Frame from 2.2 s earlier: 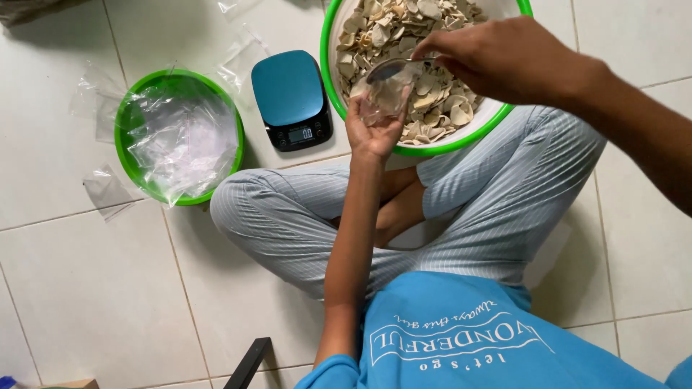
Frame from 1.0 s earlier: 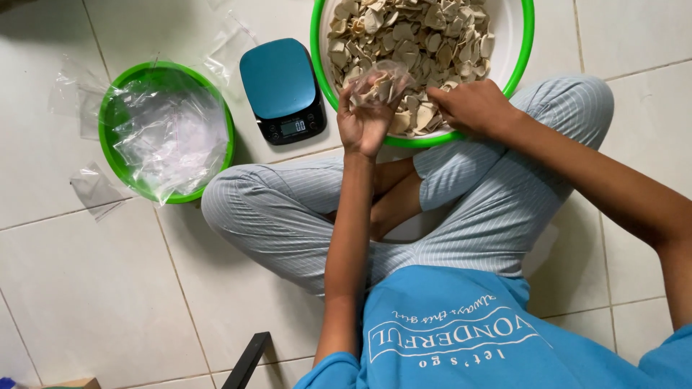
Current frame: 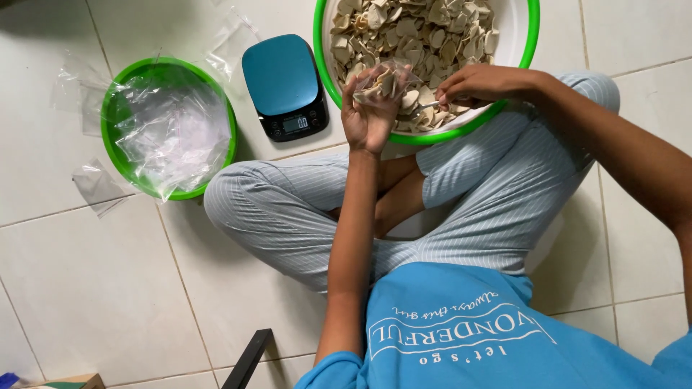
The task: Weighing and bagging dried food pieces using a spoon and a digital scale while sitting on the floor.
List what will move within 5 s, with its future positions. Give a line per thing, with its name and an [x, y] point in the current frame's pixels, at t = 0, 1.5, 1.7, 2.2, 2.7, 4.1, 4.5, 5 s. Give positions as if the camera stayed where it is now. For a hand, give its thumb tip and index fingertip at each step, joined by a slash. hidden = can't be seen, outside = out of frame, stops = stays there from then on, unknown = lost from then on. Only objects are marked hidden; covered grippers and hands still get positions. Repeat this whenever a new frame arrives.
metal spoon: [446, 104] [456, 104] [446, 112] [449, 116] [437, 110] [433, 116] [439, 104] [407, 50]
left hand: [353, 79]/[365, 78] [351, 78]/[369, 72] [348, 78]/[368, 69] [348, 79]/[366, 74] [348, 78]/[365, 75] [349, 82]/[366, 77] [349, 82]/[366, 76] [349, 79]/[368, 64]
right hand: [440, 96]/[445, 115] [472, 91]/[475, 105] [466, 100]/[470, 109] [451, 103]/[453, 118] [461, 119]/[455, 116] [435, 110]/[444, 121] [448, 99]/[455, 116] [436, 44]/[437, 63]

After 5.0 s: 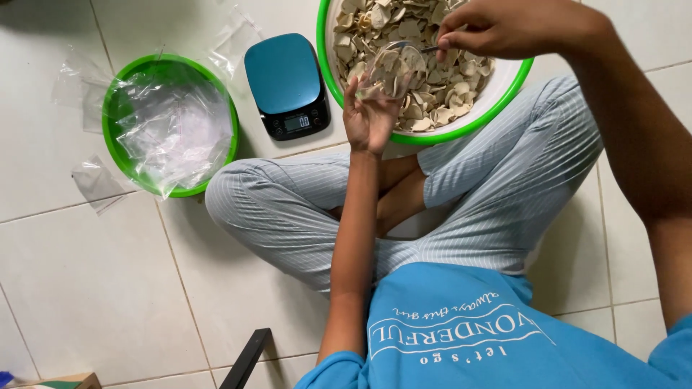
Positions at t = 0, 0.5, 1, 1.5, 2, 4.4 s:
metal spoon: [413, 50] [454, 14] [442, 84] [440, 95] hidden [447, 5]
clear plastic bag of dried pieces: [389, 73] [386, 52] [368, 48] [381, 47] [381, 46] [386, 60]
left hand: [354, 78]/[373, 63] [371, 80]/[375, 89] [359, 78]/[357, 50] [363, 75]/[358, 45] [361, 75]/[355, 49] [370, 82]/[361, 50]
right hand: [442, 43]/[443, 63] [490, 18]/[480, 28] [462, 90]/[473, 94] [444, 102]/[453, 100] [426, 111]/[434, 112] [484, 23]/[490, 8]

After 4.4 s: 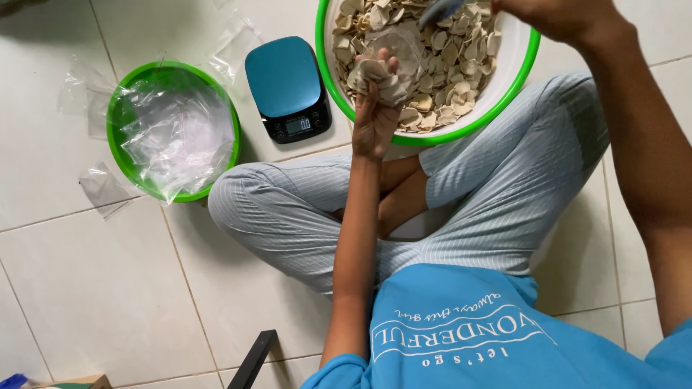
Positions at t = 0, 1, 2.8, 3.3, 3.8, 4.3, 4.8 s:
metal spoon: [449, 8] hidden [427, 40] outside outside [454, 8] [452, 11]
clear plastic bag of dried pieces: [388, 65] [389, 64] [400, 60] [346, 72] [262, 73] [282, 79] [283, 80]
left hand: [373, 87]/[364, 55] [370, 82]/[381, 53] [384, 87]/[387, 65] [346, 94]/[332, 63] [260, 68]/[258, 66] [274, 71]/[274, 70] [273, 76]/[262, 65]
right hand: [487, 25]/[493, 10] [436, 111]/[437, 112] [463, 35]/[463, 23] outside/[492, 6] outside/[477, 13] [480, 10]/[474, 20] [477, 13]/[473, 23]

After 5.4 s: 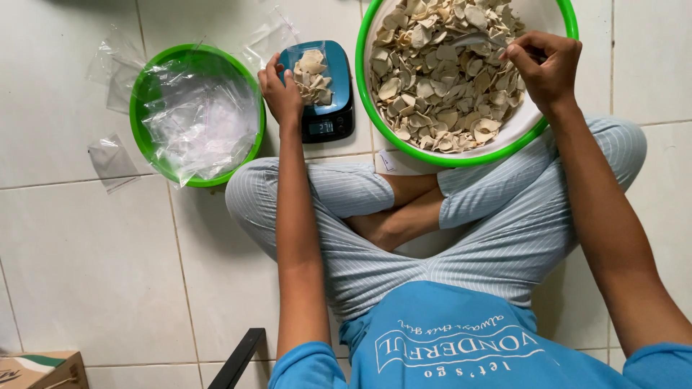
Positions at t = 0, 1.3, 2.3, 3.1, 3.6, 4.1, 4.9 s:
clear plastic bag of dried pieces: [310, 75] [313, 76] outside outside stops
small clear plastic bag: hidden hidden hidden hidden [186, 127] [296, 58] [458, 53]
empty clear plastic bag: hidden hidden hidden hidden hidden [257, 54] [328, 67]
left hand: [286, 73]/[278, 54] [297, 72]/[290, 68] outside [211, 97]/[191, 96] [187, 118]/[182, 120] [306, 70]/[310, 57] [448, 75]/[466, 59]
right hand: [508, 45]/[503, 54] [503, 47]/[500, 56] [499, 49]/[495, 55] [497, 47]/[495, 57] [504, 43]/[502, 61] [504, 46]/[493, 52] [474, 74]/[472, 66]

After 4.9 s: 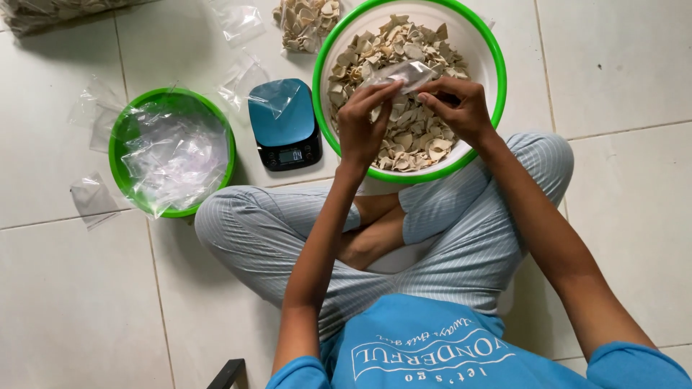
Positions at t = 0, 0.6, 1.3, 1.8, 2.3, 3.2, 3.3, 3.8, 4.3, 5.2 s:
metal spoon: hidden hidden hidden [430, 108] [436, 136] [437, 135] [443, 132] [420, 148] [420, 143] [402, 60]
small clear plastic bag: [398, 78] [407, 77] [396, 99] [363, 105] [371, 98] [373, 93] [373, 93] [372, 91] [372, 91] [385, 74]
left hand: [391, 97]/[403, 82] [412, 86]/[397, 72] [382, 83]/[380, 99] [342, 93]/[345, 96] [348, 92]/[353, 93] [348, 92]/[354, 90] [349, 92]/[355, 90] [348, 91]/[353, 89] [345, 92]/[352, 89] [371, 94]/[366, 68]
right hand: [416, 95]/[414, 89] [431, 89]/[430, 92] [413, 107]/[405, 107] [442, 112]/[445, 108] [439, 136]/[441, 137] [442, 134]/[447, 139] [457, 127]/[456, 133] [425, 141]/[426, 147] [426, 140]/[430, 145] [419, 58]/[426, 53]

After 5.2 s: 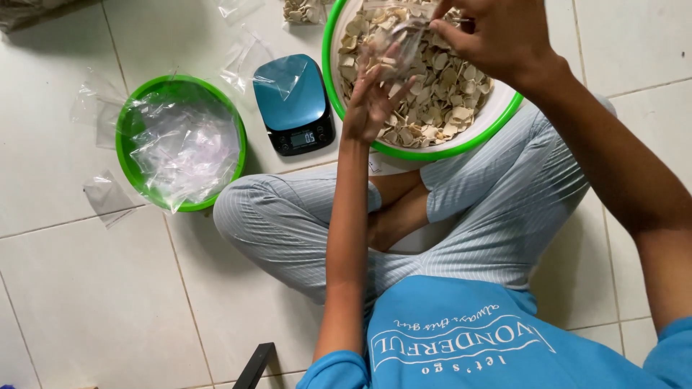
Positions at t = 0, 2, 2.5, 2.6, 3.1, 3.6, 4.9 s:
metal spoon: [411, 28] [436, 86] [411, 35] [407, 25] [440, 15] [448, 103] [433, 113]
small clear plastic bag: [391, 45] [370, 58] [373, 51] [373, 50] [372, 50] [363, 65] [373, 78]
left hand: [378, 70]/[369, 40] [337, 72]/[349, 63] [344, 71]/[360, 59] [344, 69]/[365, 54] [334, 73]/[357, 60] [334, 86]/[350, 77] [337, 98]/[362, 94]
right hand: [430, 25]/[438, 18] [456, 83]/[458, 90] unknown

